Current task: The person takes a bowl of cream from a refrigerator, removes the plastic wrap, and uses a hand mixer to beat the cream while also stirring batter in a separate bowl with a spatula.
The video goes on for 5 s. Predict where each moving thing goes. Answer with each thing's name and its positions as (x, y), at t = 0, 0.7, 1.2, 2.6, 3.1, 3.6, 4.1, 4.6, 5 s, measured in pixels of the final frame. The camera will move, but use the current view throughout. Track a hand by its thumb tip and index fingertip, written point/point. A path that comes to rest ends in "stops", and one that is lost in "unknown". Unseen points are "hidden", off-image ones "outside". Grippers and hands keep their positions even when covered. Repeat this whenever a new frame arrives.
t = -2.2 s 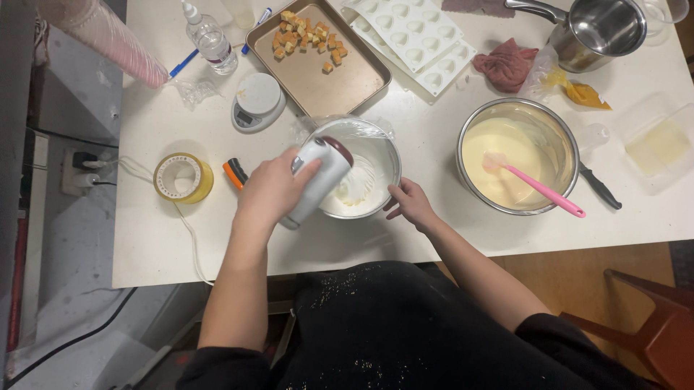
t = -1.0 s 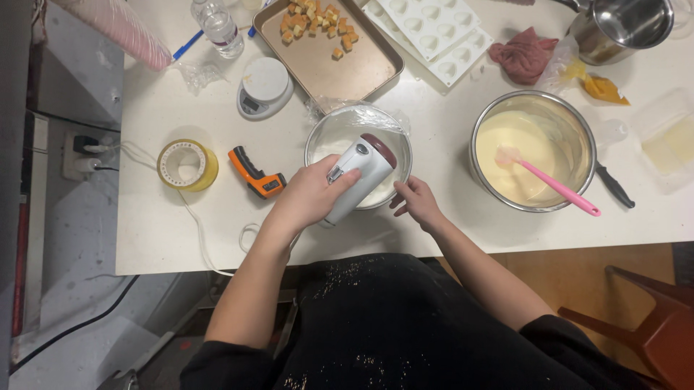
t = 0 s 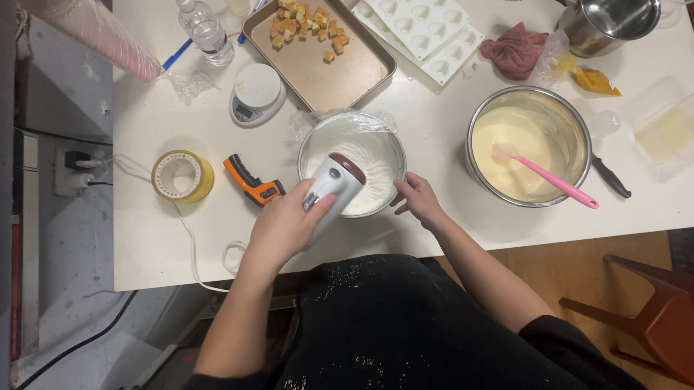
white hand mixer with maroon front: (330, 192) (327, 193) (328, 178) (353, 154) (351, 154) (343, 156) stops
left hand: (331, 195)/(321, 187) (326, 187)/(317, 179) (334, 178)/(319, 170) (354, 161)/(336, 150) (354, 161)/(336, 146) (335, 174)/(303, 144) (336, 188)/(304, 149) (321, 204)/(293, 179) (329, 181)/(310, 153)
right hand: (395, 180)/(393, 187) (394, 185)/(393, 194) (393, 182)/(392, 190) (397, 189)/(397, 200) (435, 215)/(435, 223) (440, 209)/(441, 218) (438, 224)/(441, 231) (419, 218)/(421, 226) (417, 213)/(420, 222)

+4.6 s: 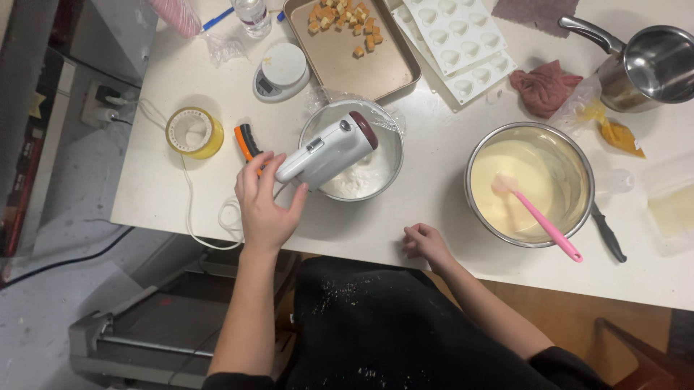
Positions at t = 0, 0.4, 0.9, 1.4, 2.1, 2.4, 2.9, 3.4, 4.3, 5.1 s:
white hand mixer with maroon front: (333, 149) (338, 147) (320, 149) (320, 156) (319, 155) (325, 153) (331, 146) (319, 162) (337, 150) (322, 185)
metal bowl of white cream with plastic wrap: (351, 149) (351, 149) (351, 149) (351, 149) (351, 149) (351, 149) (351, 149) (351, 149) (350, 146) (349, 163)
left hand: (305, 187)/(284, 157) (319, 168)/(308, 138) (308, 160)/(301, 133) (311, 171)/(305, 142) (309, 162)/(299, 143) (315, 157)/(304, 140) (327, 150)/(313, 137) (320, 160)/(308, 147) (339, 152)/(323, 147) (321, 187)/(309, 181)
right hand: (408, 229)/(408, 237) (407, 224)/(408, 233) (408, 225)/(408, 233) (408, 225)/(407, 232) (404, 230)/(402, 236) (407, 230)/(404, 236) (413, 231)/(411, 238) (414, 229)/(411, 236) (404, 162)/(399, 168) (384, 198)/(380, 209)

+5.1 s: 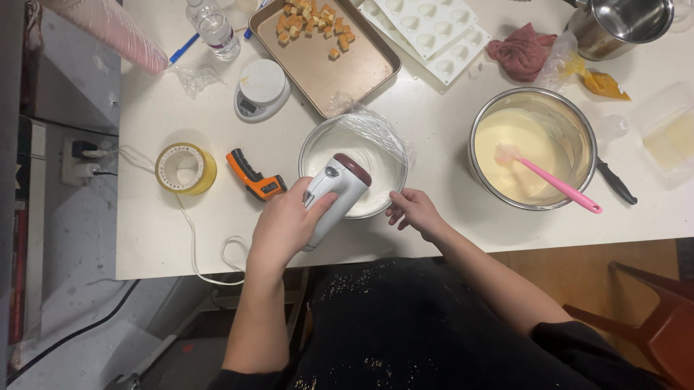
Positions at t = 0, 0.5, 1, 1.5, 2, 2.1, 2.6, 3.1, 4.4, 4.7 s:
white hand mixer with maroon front: (335, 193) (343, 195) (328, 180) (359, 177) (323, 192) (330, 182) (341, 186) (319, 201) (338, 208) (369, 196)
metal bowl of white cream with plastic wrap: (354, 166) (356, 171) (354, 180) (356, 176) (356, 179) (355, 179) (355, 179) (355, 178) (358, 188) (360, 186)
left hand: (336, 195)/(320, 192) (343, 197)/(328, 192) (330, 182)/(307, 169) (359, 193)/(342, 175) (330, 195)/(310, 181) (336, 186)/(318, 173) (344, 190)/(325, 182) (323, 191)/(305, 192) (344, 197)/(318, 203) (376, 199)/(348, 201)
right hand: (392, 192)/(390, 205) (401, 183)/(399, 195) stops

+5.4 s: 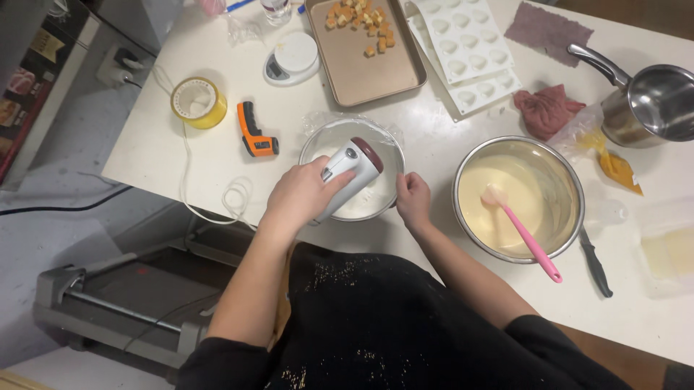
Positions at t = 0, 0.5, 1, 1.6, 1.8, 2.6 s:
white hand mixer with maroon front: (347, 173) (333, 171) (337, 159) (344, 140) (348, 139) (353, 134)
metal bowl of white cream with plastic wrap: (351, 169) (356, 160) (355, 160) (354, 153) (357, 150) (359, 149)
left hand: (353, 175)/(332, 176) (336, 172)/(315, 175) (339, 159)/(319, 161) (345, 151)/(321, 141) (350, 153)/(329, 142) (351, 123)/(338, 122)

